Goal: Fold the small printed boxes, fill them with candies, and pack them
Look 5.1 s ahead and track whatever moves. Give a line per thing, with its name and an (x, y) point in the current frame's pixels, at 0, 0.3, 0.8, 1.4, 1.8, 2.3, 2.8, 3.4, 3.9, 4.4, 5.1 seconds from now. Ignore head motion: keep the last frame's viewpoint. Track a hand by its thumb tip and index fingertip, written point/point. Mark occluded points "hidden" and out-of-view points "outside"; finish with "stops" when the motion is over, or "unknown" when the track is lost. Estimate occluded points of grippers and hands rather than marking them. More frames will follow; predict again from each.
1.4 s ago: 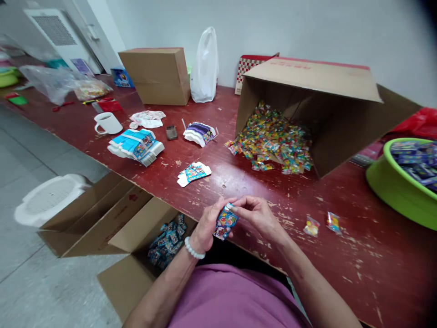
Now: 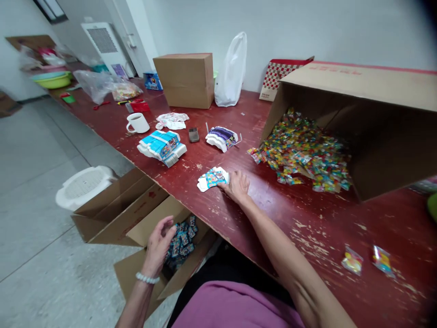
small blue printed candy box: (216, 177) (216, 180) (252, 239) (251, 229) (255, 224) (257, 242) (258, 244) (250, 239) (253, 237) (249, 230) (235, 222)
clear packet of yellow candy: hidden hidden hidden hidden hidden hidden hidden (305, 182) (305, 182) (305, 182) (296, 194)
left hand: (174, 227)/(169, 219) (190, 210)/(186, 201) (256, 251)/(269, 247) (266, 234)/(263, 232) (256, 228)/(240, 202) (256, 224)/(250, 221) (258, 226)/(253, 225) (243, 211)/(253, 212) (246, 211)/(261, 219) (251, 215)/(250, 207) (237, 217)/(229, 208)
right hand: (219, 183)/(226, 174) (229, 182)/(231, 185) (258, 212)/(254, 214) (259, 224)/(252, 226) (260, 214)/(263, 203) (261, 216)/(262, 223) (261, 221)/(261, 218) (259, 223)/(257, 229) (257, 217)/(256, 221) (263, 204)/(257, 202) (295, 189)/(294, 183)

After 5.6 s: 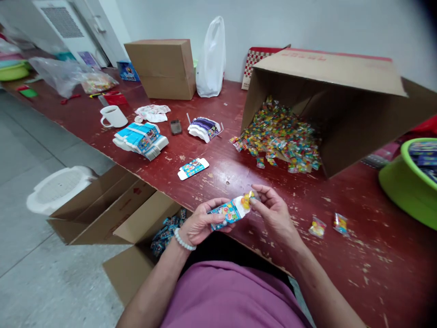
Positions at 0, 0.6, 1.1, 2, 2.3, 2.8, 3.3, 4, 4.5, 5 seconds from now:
small blue printed candy box: (226, 214) (227, 224) (230, 222) (226, 222) (225, 222) (225, 224) (227, 224) (205, 220) hidden hidden
small blue printed candy box: (193, 168) (193, 168) (193, 168) (193, 168) (193, 168) (193, 168) (193, 168) (193, 168) (191, 168) (202, 180)
clear packet of yellow candy: (247, 200) (243, 205) (244, 208) hidden hidden hidden hidden hidden hidden hidden
left hand: (228, 219)/(230, 204) (233, 231)/(235, 214) (235, 231)/(238, 212) (229, 203)/(234, 204) (228, 202)/(231, 202) (226, 198)/(236, 199) (227, 197)/(240, 199) (207, 197)/(213, 199) (161, 208)/(160, 203) (174, 194)/(172, 185)
right hand: (250, 199)/(253, 189) (250, 202)/(252, 194) (252, 201)/(254, 197) (233, 212)/(233, 216) (235, 209)/(236, 211) (235, 212)/(232, 213) (232, 208)/(235, 212) (204, 232)/(198, 201) (192, 174)/(192, 156) (206, 188)/(207, 174)

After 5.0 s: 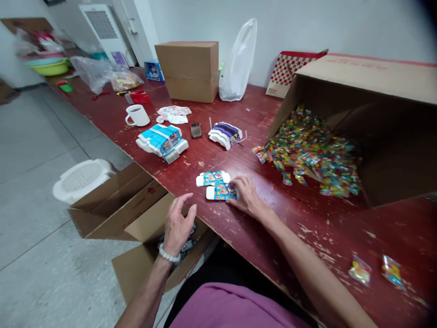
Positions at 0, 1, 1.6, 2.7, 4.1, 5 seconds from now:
small blue printed candy box: (223, 191) (256, 276) (260, 263) (263, 282) (269, 264) (278, 249)
left hand: (195, 205)/(192, 195) (257, 276)/(266, 279) (265, 278)/(268, 263) (276, 293)/(266, 286) (269, 283)/(270, 259) (275, 250)/(258, 226)
right hand: (226, 200)/(229, 184) (260, 240)/(250, 239) (268, 244)/(260, 221) (273, 269)/(272, 270) (275, 292)/(259, 274) (278, 240)/(284, 226)

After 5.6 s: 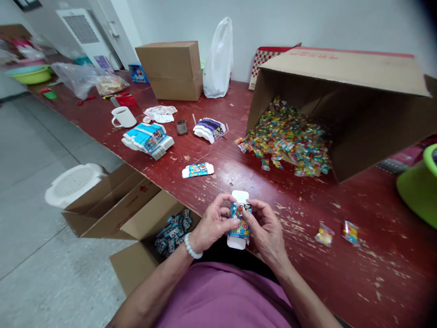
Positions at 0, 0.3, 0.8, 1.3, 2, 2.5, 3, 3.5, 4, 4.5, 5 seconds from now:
small blue printed candy box: (239, 220) (239, 230) (232, 229) (230, 229) (232, 228) (214, 213) (224, 210) (235, 232) (234, 229) (229, 224) (228, 230)
clear packet of multicolored candy: (266, 165) (266, 165) (266, 165) (266, 165) (266, 165) (262, 166) (245, 205) (246, 220) (245, 219) hidden hidden
left hand: (243, 223)/(236, 203) (241, 216)/(236, 210) (234, 207)/(232, 201) (229, 199)/(246, 206) (237, 202)/(242, 201) (218, 207)/(211, 198) (220, 212)/(218, 195) (239, 241)/(239, 226) (241, 240)/(245, 224) (229, 204)/(239, 209) (233, 209)/(238, 208)
right hand: (245, 211)/(248, 204) (247, 208)/(248, 216) (242, 210)/(243, 212) (235, 212)/(235, 213) (242, 200)/(240, 201) (262, 169)/(261, 166) (251, 198)/(251, 195) (248, 207)/(247, 203) (250, 207)/(247, 204) (243, 217)/(239, 215) (236, 216)/(235, 211)

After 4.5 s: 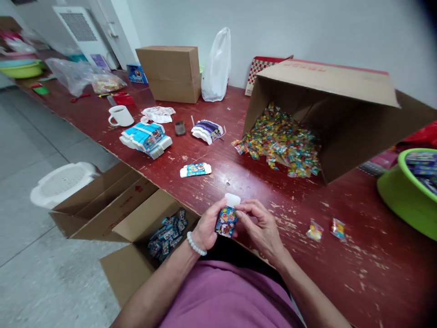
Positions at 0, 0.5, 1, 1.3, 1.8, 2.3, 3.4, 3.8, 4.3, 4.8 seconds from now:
small blue printed candy box: (227, 220) (226, 225) (225, 223) (222, 224) (200, 219) hidden hidden hidden hidden hidden
small blue printed candy box: (196, 169) (196, 169) (196, 169) (196, 169) (196, 169) (196, 171) (227, 216) (226, 210) (247, 208) (244, 223)
small blue printed candy box: hidden hidden hidden hidden hidden hidden hidden (219, 212) (214, 203) (220, 214)
left hand: (227, 201)/(237, 206) (232, 205)/(236, 205) (224, 197)/(240, 202) (226, 202)/(238, 202) (200, 199)/(204, 199) (154, 205)/(154, 203) (221, 194)/(235, 205) (223, 193)/(240, 206) (214, 189)/(224, 198) (223, 194)/(233, 204)
right hand: (241, 212)/(237, 210) (234, 211)/(233, 207) (230, 211)/(232, 212) (229, 213)/(228, 215) (201, 234)/(199, 202) (203, 174)/(208, 168) (233, 188)/(231, 189) (241, 187)/(239, 189) (256, 190)/(256, 188) (230, 201)/(230, 196)

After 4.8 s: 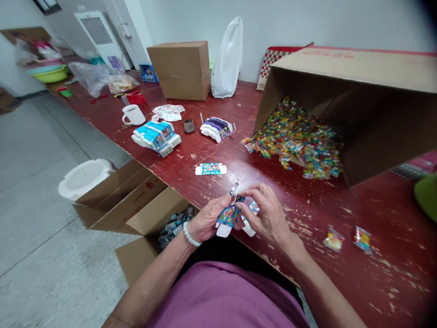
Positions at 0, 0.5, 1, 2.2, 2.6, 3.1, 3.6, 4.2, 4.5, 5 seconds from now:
small blue printed candy box: (228, 216) (230, 220) (230, 226) (236, 206) (239, 207) (240, 209) (245, 209) (244, 221) (242, 221) (238, 225)
left hand: (232, 195)/(242, 206) (239, 202)/(248, 218) (248, 213)/(258, 213) (249, 213)/(249, 196) (257, 222)/(254, 199) (262, 220)/(253, 214) (254, 215)/(246, 200) (247, 207)/(244, 201) (247, 206)/(245, 205) (239, 199)/(249, 201)
right hand: (239, 203)/(239, 198) (243, 211)/(245, 209) (244, 220)/(249, 222) (246, 202)/(246, 189) (241, 207)/(241, 191) (244, 202)/(242, 212) (250, 200)/(246, 207) (253, 204)/(251, 203) (253, 204)/(255, 197) (250, 209)/(248, 211)

